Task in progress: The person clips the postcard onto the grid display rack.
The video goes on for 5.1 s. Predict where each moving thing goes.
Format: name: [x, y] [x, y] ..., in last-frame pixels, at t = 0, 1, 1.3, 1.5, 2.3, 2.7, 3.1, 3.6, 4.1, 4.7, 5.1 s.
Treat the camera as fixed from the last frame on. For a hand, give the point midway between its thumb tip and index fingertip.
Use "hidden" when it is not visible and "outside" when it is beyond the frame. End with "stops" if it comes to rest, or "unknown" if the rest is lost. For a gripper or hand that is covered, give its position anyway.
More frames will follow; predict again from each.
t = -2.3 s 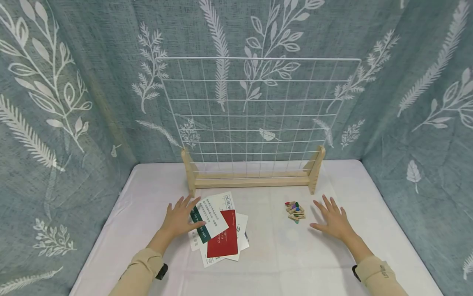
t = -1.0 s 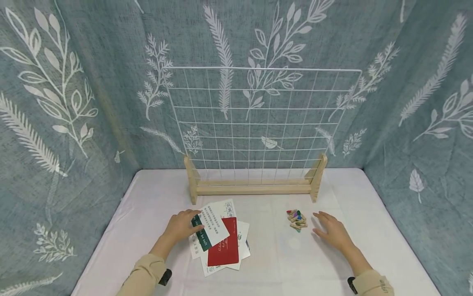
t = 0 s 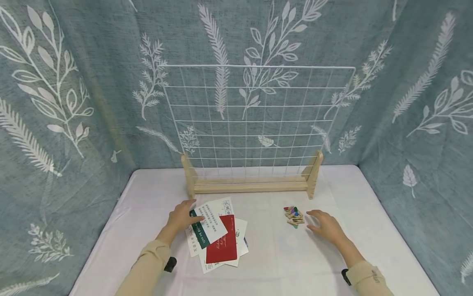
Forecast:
white postcard with green stripe: [208, 226] [207, 225] [207, 225] [207, 225] [207, 222] [206, 222] [205, 220] [210, 220] [216, 217] [226, 202] [228, 200]
left hand: [192, 207] [190, 216] [190, 216] [190, 216] [189, 213] [187, 210] [185, 206] [191, 206] [196, 203] [204, 193] [207, 192]
right hand: [296, 217] [290, 219] [291, 217] [292, 215] [288, 207] stops

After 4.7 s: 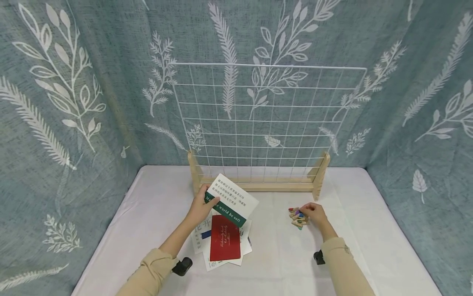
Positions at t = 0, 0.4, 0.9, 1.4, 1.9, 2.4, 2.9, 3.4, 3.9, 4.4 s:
white postcard with green stripe: [231, 201] [234, 199] [232, 198] [234, 198] [233, 189] [232, 187] [226, 189] [220, 181] [215, 173] [208, 165]
wooden clip with green heart: [302, 210] [302, 210] [304, 209] [304, 204] [303, 196] [296, 190] [296, 193] [298, 189] [294, 189] [287, 181]
left hand: [210, 191] [212, 191] [210, 191] [211, 190] [211, 182] [209, 180] [203, 182] [196, 176] [190, 170] [184, 164]
right hand: [291, 207] [291, 206] [292, 204] [292, 198] [292, 191] [286, 185] [286, 188] [286, 186] [283, 185] [276, 178]

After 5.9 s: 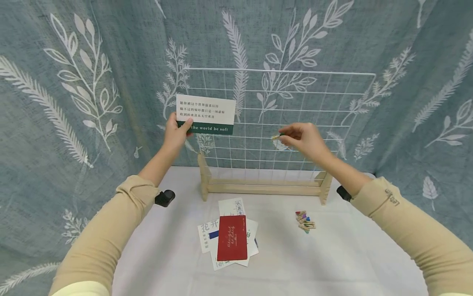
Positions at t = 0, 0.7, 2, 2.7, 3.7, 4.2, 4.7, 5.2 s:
white postcard with green stripe: [205, 114] [209, 104] [214, 91] [216, 91] stops
wooden clip with green heart: [278, 136] [265, 101] [251, 77] stops
left hand: [183, 117] [188, 106] [194, 97] [196, 96] [196, 98] [197, 96] [190, 95] [190, 96]
right hand: [269, 136] [257, 103] [245, 79] [247, 79] [244, 81] [243, 80] [245, 81] [248, 80]

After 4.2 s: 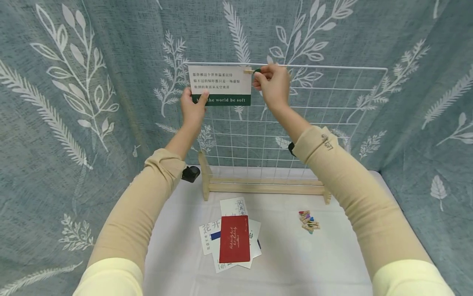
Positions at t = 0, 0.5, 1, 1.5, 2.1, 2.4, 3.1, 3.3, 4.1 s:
left hand: [197, 92] [190, 91] [190, 93] [189, 92] [186, 92] [184, 91] [187, 100] [194, 107] [208, 140]
right hand: [246, 75] [248, 76] [251, 75] [249, 75] [251, 77] [252, 82] [257, 95] [260, 102] [273, 128]

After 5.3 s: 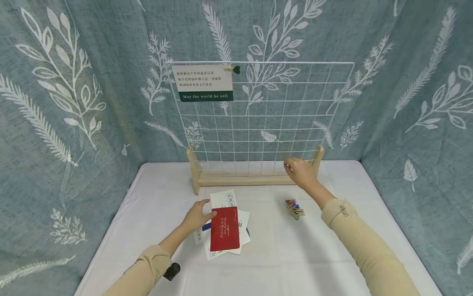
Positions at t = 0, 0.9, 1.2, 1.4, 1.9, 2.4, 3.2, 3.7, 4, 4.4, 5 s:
red postcard: [225, 229] [225, 229] [224, 230] [223, 228] [225, 229] [225, 229] [229, 226] [231, 229] [232, 231] stops
left hand: [204, 204] [210, 227] [210, 228] [209, 228] [211, 227] [210, 229] [212, 227] [214, 225] [215, 226] [213, 230] [214, 226]
right hand: [274, 165] [278, 181] [280, 182] [280, 183] [280, 187] [279, 192] [277, 197] [275, 201] [276, 201] [275, 200] [275, 197]

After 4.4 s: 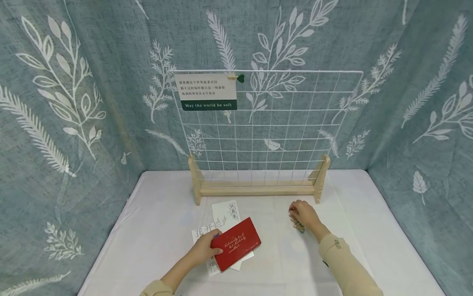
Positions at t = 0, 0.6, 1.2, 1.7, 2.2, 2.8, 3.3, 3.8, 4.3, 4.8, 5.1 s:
red postcard: [236, 244] [240, 244] [237, 243] [239, 237] [234, 227] [239, 213] [253, 182] [256, 156] [259, 136] [269, 117] [271, 109]
wooden clip with red heart: [291, 211] [292, 208] [290, 206] [290, 208] [289, 208] [290, 203] [288, 194] [290, 176] [288, 150] [305, 116] [310, 93]
left hand: [215, 243] [217, 238] [217, 229] [217, 227] [211, 217] [214, 201] [224, 178] [226, 157] [226, 139] [236, 120] [238, 113]
right hand: [279, 210] [280, 207] [276, 204] [277, 207] [277, 208] [277, 199] [277, 194] [278, 174] [277, 149] [294, 116] [301, 93]

